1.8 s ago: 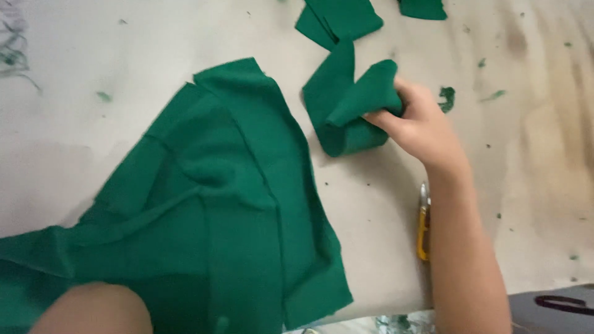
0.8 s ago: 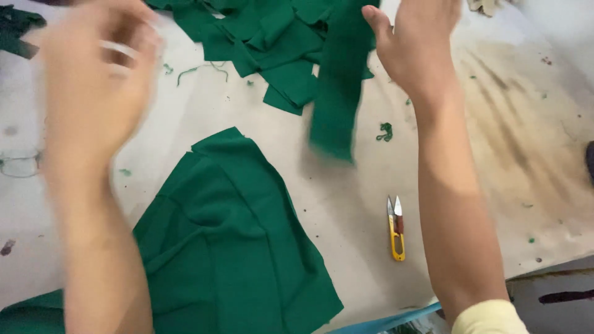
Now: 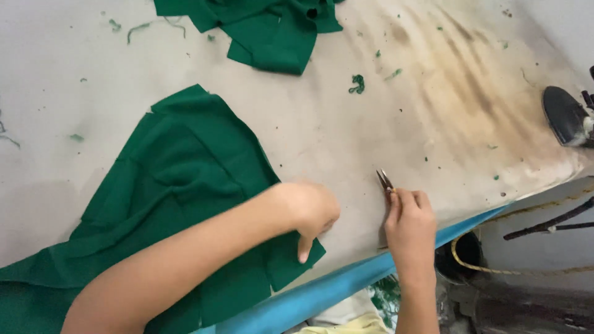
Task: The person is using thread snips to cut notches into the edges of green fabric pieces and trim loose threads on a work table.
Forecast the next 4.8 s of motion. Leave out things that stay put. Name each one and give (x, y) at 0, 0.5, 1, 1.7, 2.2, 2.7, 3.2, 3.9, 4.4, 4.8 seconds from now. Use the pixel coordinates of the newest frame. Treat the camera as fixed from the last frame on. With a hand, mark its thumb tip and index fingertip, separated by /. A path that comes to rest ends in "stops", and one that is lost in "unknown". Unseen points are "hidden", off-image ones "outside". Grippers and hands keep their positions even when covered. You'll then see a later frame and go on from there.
large green fabric piece: (181, 199) (177, 196) (177, 196) (174, 203) (174, 202) (174, 201) (175, 199) (169, 203) stops
yellow thread snips: (390, 193) (403, 231) (340, 328) (291, 317) (288, 308) (287, 304) (289, 308) (376, 270) (377, 209) (377, 209)
left hand: (299, 256)/(314, 230) (297, 268)/(307, 233) (326, 244)/(319, 239) (328, 244)/(319, 238) (331, 247)/(322, 241) (330, 246)/(323, 239) (331, 242)/(322, 236) (328, 238)/(320, 234) (328, 230)/(317, 225) (329, 233)/(321, 228)
right hand: (392, 197)/(392, 192) (392, 232)/(390, 228) (323, 289)/(315, 309) (288, 291)/(275, 314) (284, 281)/(273, 305) (285, 280)/(275, 305) (289, 283)/(273, 305) (358, 274)/(358, 271) (292, 281)/(285, 280) (264, 260)/(270, 270)

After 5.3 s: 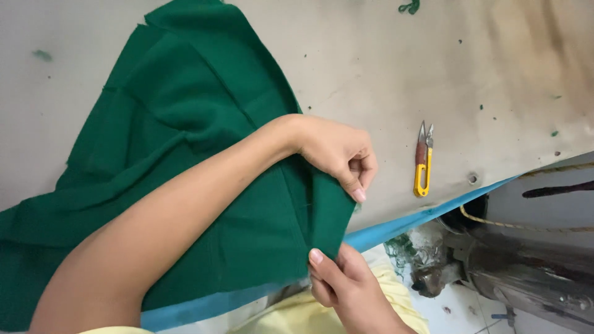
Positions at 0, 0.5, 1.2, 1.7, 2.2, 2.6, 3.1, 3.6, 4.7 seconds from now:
large green fabric piece: (181, 144) (179, 143) (182, 143) (179, 143) (177, 143) (188, 144) (189, 147) (194, 146) (186, 150)
left hand: (363, 199)/(355, 193) (366, 194)/(357, 191) (361, 199)/(352, 193) (359, 198)/(355, 192) (361, 189)/(354, 184) (364, 193)/(355, 189) (373, 152)/(357, 148) (397, 168)/(382, 165) (383, 159)/(368, 156)
right hand: (314, 253)/(325, 275) (323, 244)/(318, 241) (321, 264)/(326, 262) (344, 317)/(343, 316) (391, 310)/(388, 331) (318, 255)/(296, 260) (286, 276)/(303, 309) (295, 220)/(300, 256) (327, 237)/(329, 234)

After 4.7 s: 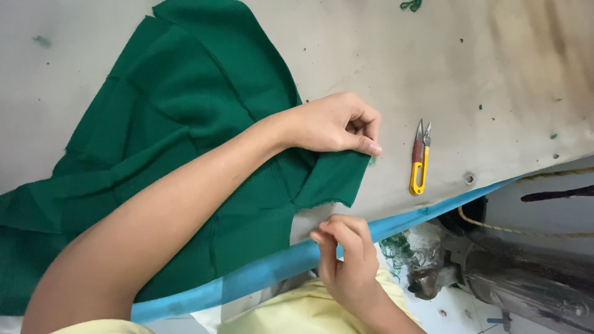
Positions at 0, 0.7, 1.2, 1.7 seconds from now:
right hand: (323, 232)/(325, 228) (319, 237)/(318, 237) (325, 248)/(319, 258) (361, 304)/(369, 325)

